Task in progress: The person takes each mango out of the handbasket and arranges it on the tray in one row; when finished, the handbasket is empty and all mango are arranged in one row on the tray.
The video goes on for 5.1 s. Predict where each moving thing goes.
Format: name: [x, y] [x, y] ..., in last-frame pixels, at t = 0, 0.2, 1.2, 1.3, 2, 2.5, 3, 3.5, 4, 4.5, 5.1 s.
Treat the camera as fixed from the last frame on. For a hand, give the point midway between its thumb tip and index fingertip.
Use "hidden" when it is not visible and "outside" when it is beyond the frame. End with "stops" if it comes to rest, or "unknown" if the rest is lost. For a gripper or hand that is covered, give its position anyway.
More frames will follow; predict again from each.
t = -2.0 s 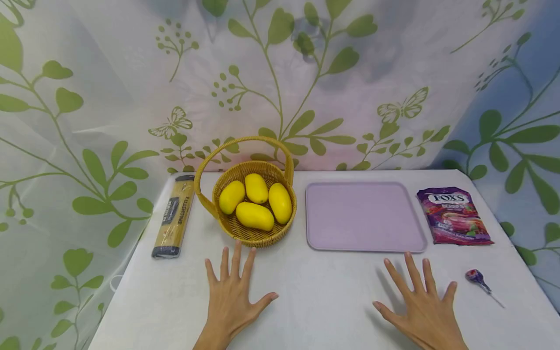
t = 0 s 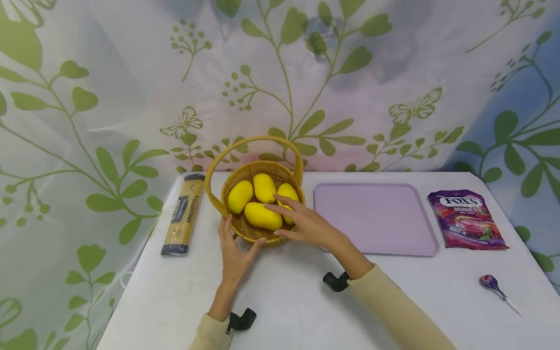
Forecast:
yellow mango: [263, 216] [263, 216] [260, 217] [259, 217] [264, 206] [296, 194] [331, 203] [332, 206] stops
right hand: [275, 221] [267, 219] [261, 225] [261, 224] [265, 214] [298, 202] [332, 207] [333, 209] [332, 208] stops

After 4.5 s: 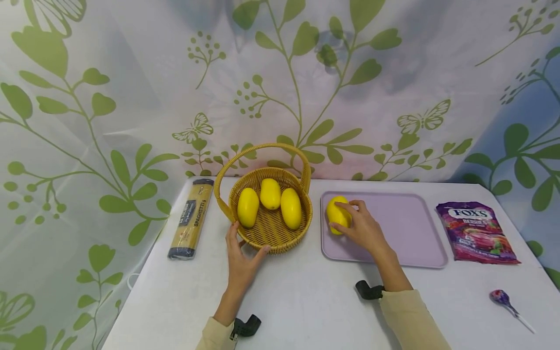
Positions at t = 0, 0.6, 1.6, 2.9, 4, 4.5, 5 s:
yellow mango: [291, 208] [291, 208] [291, 208] [284, 212] [284, 211] [283, 209] [307, 204]
right hand: [339, 215] [338, 212] [290, 216] [281, 217] [282, 217] [280, 216] [307, 214]

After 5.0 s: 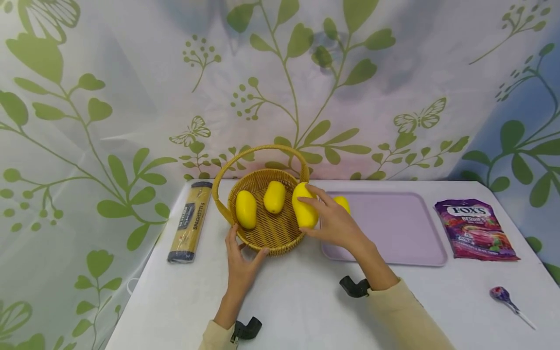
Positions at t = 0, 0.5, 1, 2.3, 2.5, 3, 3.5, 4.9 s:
yellow mango: [304, 205] [351, 201] [363, 212] [364, 215] [362, 215] [363, 216] [369, 217] [369, 217]
right hand: [305, 215] [350, 210] [363, 218] [362, 221] [361, 221] [361, 222] [353, 216] [270, 204]

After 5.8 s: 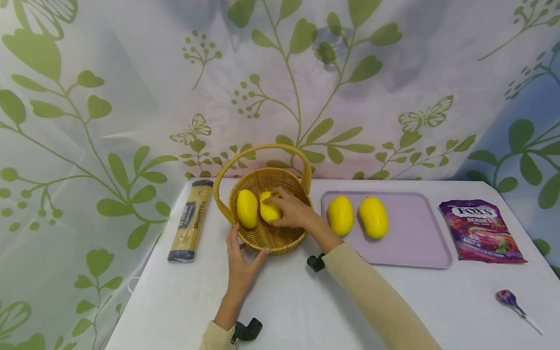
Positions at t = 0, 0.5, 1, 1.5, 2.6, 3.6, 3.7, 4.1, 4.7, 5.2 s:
yellow mango: [270, 207] [269, 208] [270, 208] [270, 203] [352, 207] [403, 215] [402, 216] [396, 218] stops
right hand: [270, 214] [270, 216] [270, 216] [271, 212] [355, 219] [406, 220] [404, 220] [398, 223] [394, 222] [394, 215]

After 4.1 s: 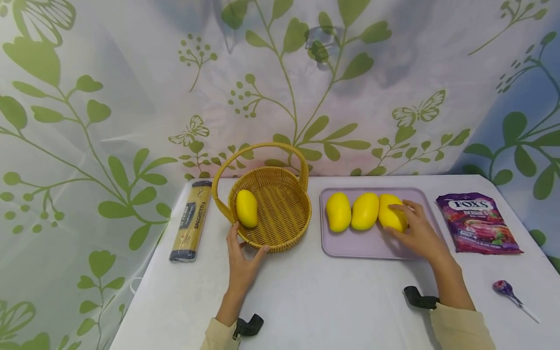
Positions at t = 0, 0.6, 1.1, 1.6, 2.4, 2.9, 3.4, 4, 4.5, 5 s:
right hand: [395, 218] [391, 217] [390, 210] [363, 210] [295, 215] [268, 204] [252, 205] [249, 218] [250, 225] [256, 216]

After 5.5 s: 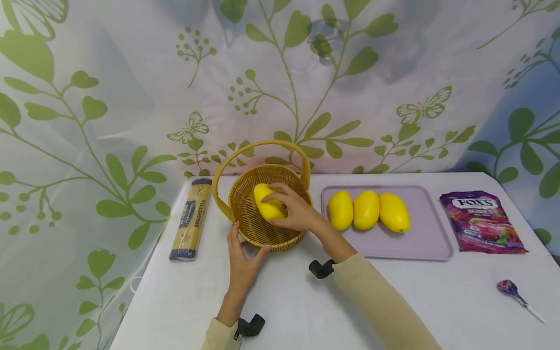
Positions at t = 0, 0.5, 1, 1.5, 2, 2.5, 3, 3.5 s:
yellow mango: [270, 203] [287, 205] [329, 203] [392, 199] [429, 204] [427, 213] [423, 216] [423, 216]
right hand: [269, 213] [287, 215] [330, 215] [393, 209] [428, 211] [426, 219] [423, 222] [420, 221]

